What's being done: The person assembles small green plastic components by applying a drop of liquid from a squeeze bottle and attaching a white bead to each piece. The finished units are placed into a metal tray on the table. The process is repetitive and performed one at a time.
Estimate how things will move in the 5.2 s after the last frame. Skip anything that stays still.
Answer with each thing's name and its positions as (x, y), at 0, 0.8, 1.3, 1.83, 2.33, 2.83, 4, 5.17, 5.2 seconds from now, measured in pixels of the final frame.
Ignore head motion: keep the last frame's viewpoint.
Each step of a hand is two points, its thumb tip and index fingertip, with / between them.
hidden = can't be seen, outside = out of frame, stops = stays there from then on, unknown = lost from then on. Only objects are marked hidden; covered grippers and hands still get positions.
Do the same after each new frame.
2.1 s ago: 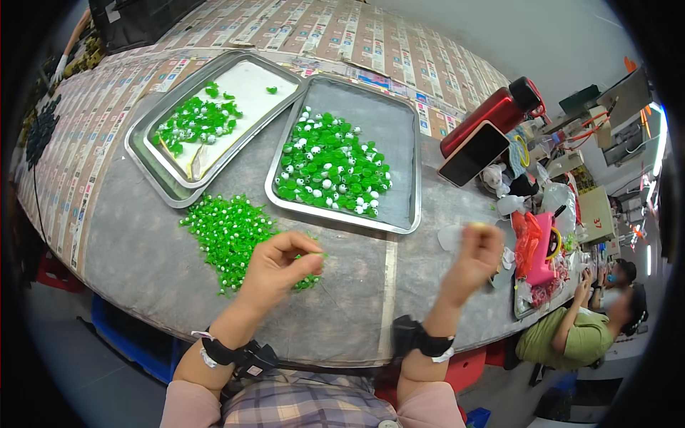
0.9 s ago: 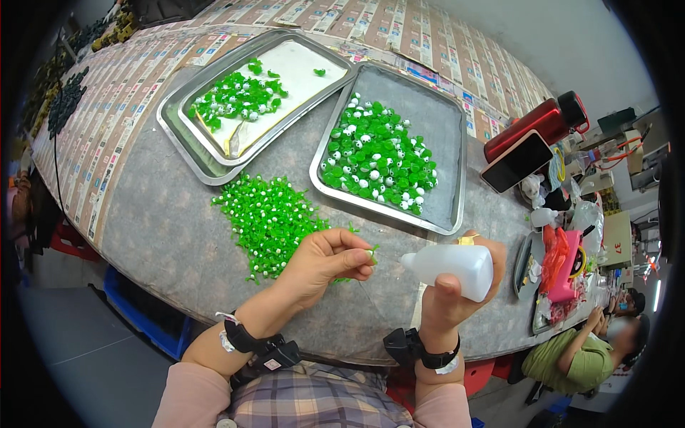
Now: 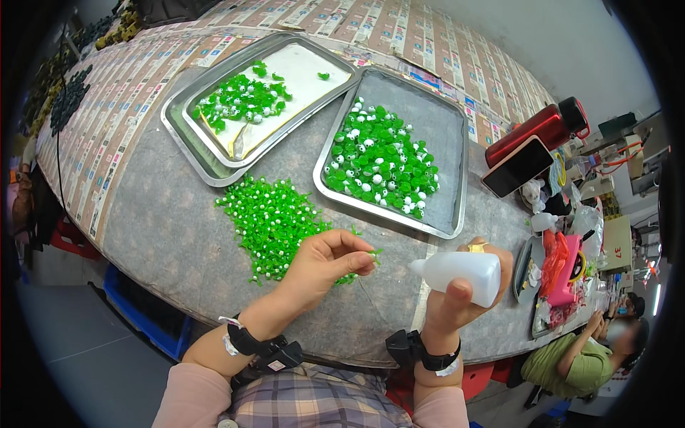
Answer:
translucent white squeeze bottle: (461, 275) (506, 226) (496, 250) stops
white and green bead: hidden hidden hidden (418, 234) (380, 258) (380, 256) (376, 251) hidden hidden
left hand: (367, 256)/(370, 252) (364, 253)/(364, 246) (360, 252)/(361, 247) (368, 261)/(371, 256) (361, 253)/(366, 249) (358, 249)/(363, 245) (362, 253)/(359, 249) (375, 270)/(385, 249) (374, 269)/(384, 249)
right hand: (454, 289)/(476, 252) (503, 232)/(517, 219) (493, 230)/(512, 218) (426, 231)/(427, 211) (390, 254)/(383, 244) (384, 266)/(389, 245) (390, 254)/(385, 243) (387, 259)/(387, 250) (386, 259)/(385, 250)

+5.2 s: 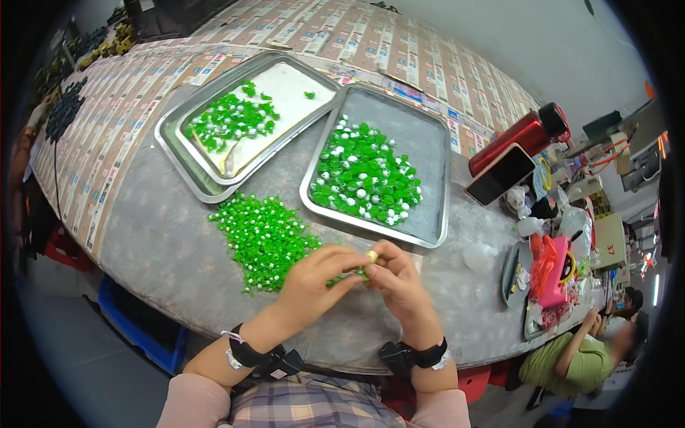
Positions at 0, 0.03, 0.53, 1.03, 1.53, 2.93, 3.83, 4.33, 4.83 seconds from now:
translucent white squeeze bottle: (478, 257) (478, 257) (478, 257) (488, 258) (443, 280) (432, 273) (471, 249) stops
small green plastic body piece: (362, 273) (361, 272) (355, 263) (357, 265) (358, 265) (360, 268) (358, 264) (354, 261) (360, 274)
white and green bead: hidden hidden hidden hidden hidden hidden hidden (417, 193) (389, 230)
left hand: (359, 279)/(368, 258) (358, 278)/(367, 259) (346, 264)/(357, 255) (348, 264)/(352, 261) (349, 264)/(355, 264) (352, 269)/(356, 261) (348, 264)/(351, 258) (345, 261)/(348, 254) (352, 272)/(355, 268)
right hand: (370, 267)/(370, 259) (369, 267)/(369, 259) (508, 254)/(518, 249) (485, 269)/(488, 249) (415, 300)/(461, 258) (405, 284)/(444, 250) (472, 251)/(485, 237) (425, 200)/(424, 189) (386, 249)/(381, 238)

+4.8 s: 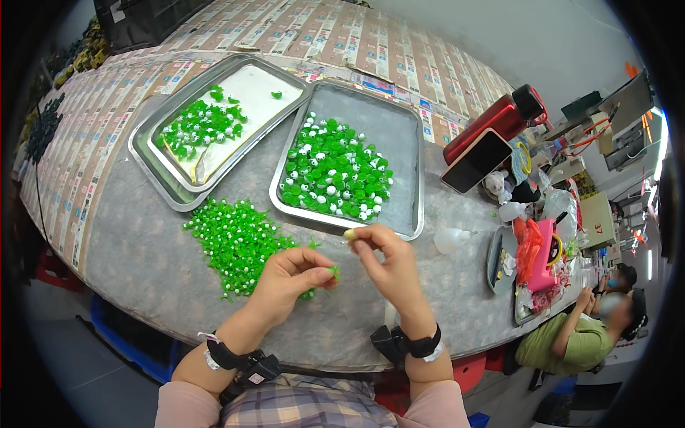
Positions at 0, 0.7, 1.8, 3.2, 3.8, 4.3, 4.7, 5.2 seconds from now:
small green plastic body piece: (335, 273) (305, 239) (328, 266) (336, 272) (338, 278) (339, 282) (338, 277) hidden
white and green bead: (365, 226) (318, 290) (336, 270) (343, 270) (345, 276) (348, 280) (346, 275) hidden
left hand: (326, 271)/(330, 267) (294, 241)/(295, 234) (318, 266)/(323, 260) (330, 279)/(328, 272) (333, 285)/(330, 278) (333, 288)/(331, 281) (332, 280)/(333, 278) (238, 182)/(254, 174)
right hand: (361, 245)/(355, 235) (341, 297)/(342, 280) (341, 277)/(339, 262) (349, 272)/(342, 258) (351, 276)/(344, 266) (354, 278)/(343, 269) (353, 274)/(346, 267) (357, 288)/(359, 275)

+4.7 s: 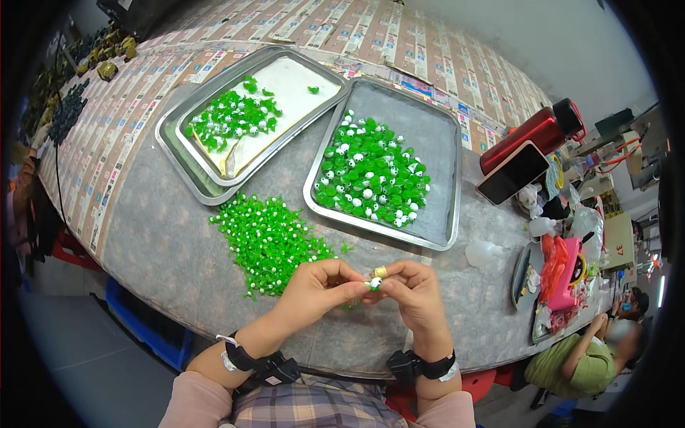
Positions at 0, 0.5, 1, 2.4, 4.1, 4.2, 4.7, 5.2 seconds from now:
translucent white squeeze bottle: (481, 254) (481, 254) (481, 254) (450, 297) (437, 293) (456, 295) (478, 256) (477, 260)
small green plastic body piece: hidden (364, 298) (375, 279) (366, 278) (366, 275) (366, 275) (364, 272) (362, 268)
left hand: (362, 287)/(363, 284) (271, 180)/(288, 171) (374, 289)/(379, 280) (357, 278)/(361, 274) (355, 279)/(356, 271) (355, 278)/(356, 270) unknown
right hand: (384, 282)/(377, 274) (385, 296)/(388, 283) (383, 290)/(385, 280) (438, 319)/(471, 272) (414, 307)/(456, 268) (440, 303)/(476, 269) (476, 259)/(489, 244) (420, 222)/(428, 214)

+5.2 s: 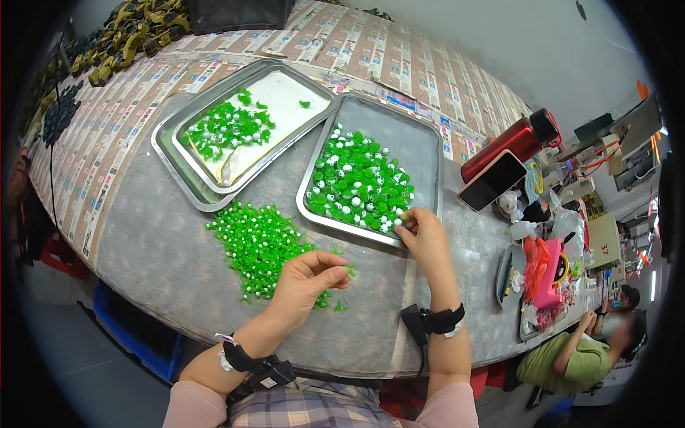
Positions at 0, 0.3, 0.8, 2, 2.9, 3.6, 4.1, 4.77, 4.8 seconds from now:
translucent white squeeze bottle: (463, 259) (463, 259) (463, 259) (463, 259) (463, 259) (463, 259) (466, 271) (419, 286) (418, 286)
small green plastic body piece: (350, 271) (351, 275) (352, 274) (276, 169) hidden hidden hidden hidden hidden
white and green bead: (398, 223) (396, 239) (365, 271) (277, 160) hidden hidden hidden hidden hidden
small green plastic body piece: (340, 307) (340, 307) (340, 307) (340, 307) (365, 288) (353, 278) stops
left hand: (341, 269)/(345, 264) (342, 275)/(346, 270) (341, 272)/(345, 268) (266, 181)/(275, 174) (355, 294)/(366, 280) (345, 278)/(352, 271) (338, 273)/(344, 269) stops
right hand: (403, 228)/(410, 220) (398, 249)/(404, 235) (368, 278)/(369, 262) (377, 261)/(383, 231) (367, 291)/(371, 282) (467, 265)/(484, 248) (467, 288)/(482, 256) (401, 304)/(433, 265) (398, 304)/(432, 264)

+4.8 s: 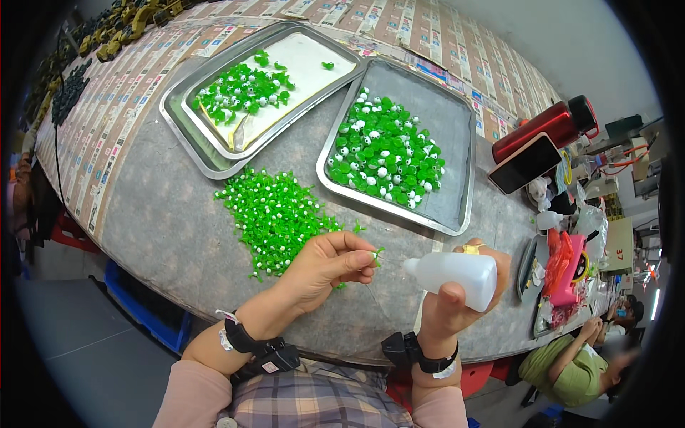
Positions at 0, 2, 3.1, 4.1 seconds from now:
translucent white squeeze bottle: (456, 278) (491, 252) stops
white and green bead: hidden hidden (399, 255) (383, 256)
left hand: (367, 254)/(369, 252) (363, 251)/(367, 246) (377, 254)/(385, 250) (366, 257)/(369, 252)
right hand: (432, 298)/(471, 253) (494, 235)/(513, 215) (397, 262)/(399, 246) (388, 265)/(393, 249)

